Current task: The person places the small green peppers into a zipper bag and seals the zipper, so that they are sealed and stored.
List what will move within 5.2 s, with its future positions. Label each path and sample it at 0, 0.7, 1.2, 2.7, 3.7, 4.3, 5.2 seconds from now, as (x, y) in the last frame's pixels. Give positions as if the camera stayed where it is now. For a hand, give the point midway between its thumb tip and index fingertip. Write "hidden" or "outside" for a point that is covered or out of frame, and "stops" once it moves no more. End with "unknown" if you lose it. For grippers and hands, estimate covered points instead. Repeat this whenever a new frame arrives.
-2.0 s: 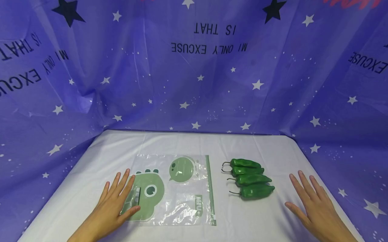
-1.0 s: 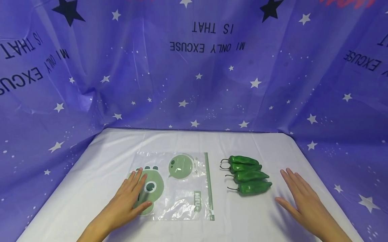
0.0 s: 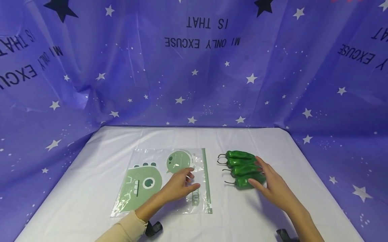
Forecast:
left hand: (196, 178) (206, 189) (204, 191) (201, 188) (201, 182) (202, 183) (194, 173)
right hand: (253, 169) (250, 169) (248, 169) (211, 164) (206, 167) stops

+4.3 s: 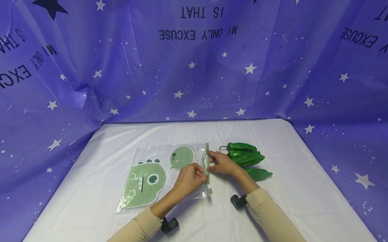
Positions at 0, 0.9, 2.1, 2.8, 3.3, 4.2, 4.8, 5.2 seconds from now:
clear zipper bag with green dinosaur print: (168, 175) (166, 175) (164, 171) stops
left hand: (203, 176) (195, 166) (194, 170) (196, 172) (195, 174) stops
right hand: (206, 161) (206, 162) (206, 163) (205, 162) (209, 155) (251, 143) (254, 146) (252, 147)

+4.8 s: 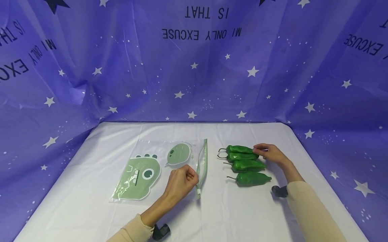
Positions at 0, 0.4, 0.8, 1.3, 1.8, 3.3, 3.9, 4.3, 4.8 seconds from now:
small green pepper: (240, 149) (240, 149) (240, 149) (242, 147) (241, 142) (213, 147) (207, 147) (204, 147) (201, 147)
right hand: (254, 150) (251, 151) (252, 151) (255, 150) (254, 144) (223, 143) (219, 145) (216, 146) (213, 146)

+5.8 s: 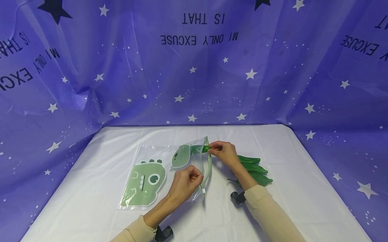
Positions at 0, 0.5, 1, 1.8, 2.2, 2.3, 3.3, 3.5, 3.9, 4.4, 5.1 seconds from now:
small green pepper: (247, 160) (247, 160) (247, 160) (247, 160) (247, 160) (247, 160) (239, 155) (240, 155) (239, 153) (231, 145) (219, 148)
right hand: (207, 149) (205, 149) (204, 151) (225, 148) (253, 152) (256, 153) (257, 161) (257, 161) (257, 158) (253, 150) (241, 150)

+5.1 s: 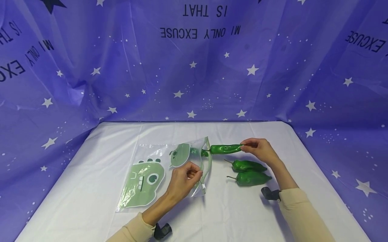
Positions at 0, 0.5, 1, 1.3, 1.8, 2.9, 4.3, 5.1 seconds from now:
small green pepper: (225, 149) (220, 150) (217, 152) (214, 152) (210, 152) (201, 149) (197, 150) (195, 152)
right hand: (241, 147) (235, 148) (230, 149) (227, 149) (221, 148) (213, 147) (207, 149) (206, 152)

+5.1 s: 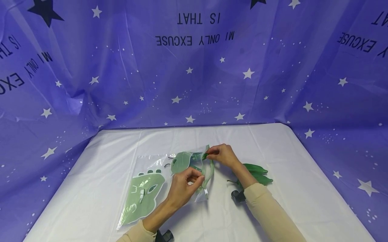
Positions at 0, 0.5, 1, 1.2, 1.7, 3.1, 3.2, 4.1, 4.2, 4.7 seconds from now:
small green pepper: (252, 169) (252, 169) (252, 169) (252, 169) (247, 170) (242, 157) (240, 157) (226, 155) (224, 155) (214, 156)
right hand: (206, 156) (210, 154) (240, 153) (255, 157) (263, 171) (263, 157) (262, 156) (248, 154) (245, 154) (232, 155)

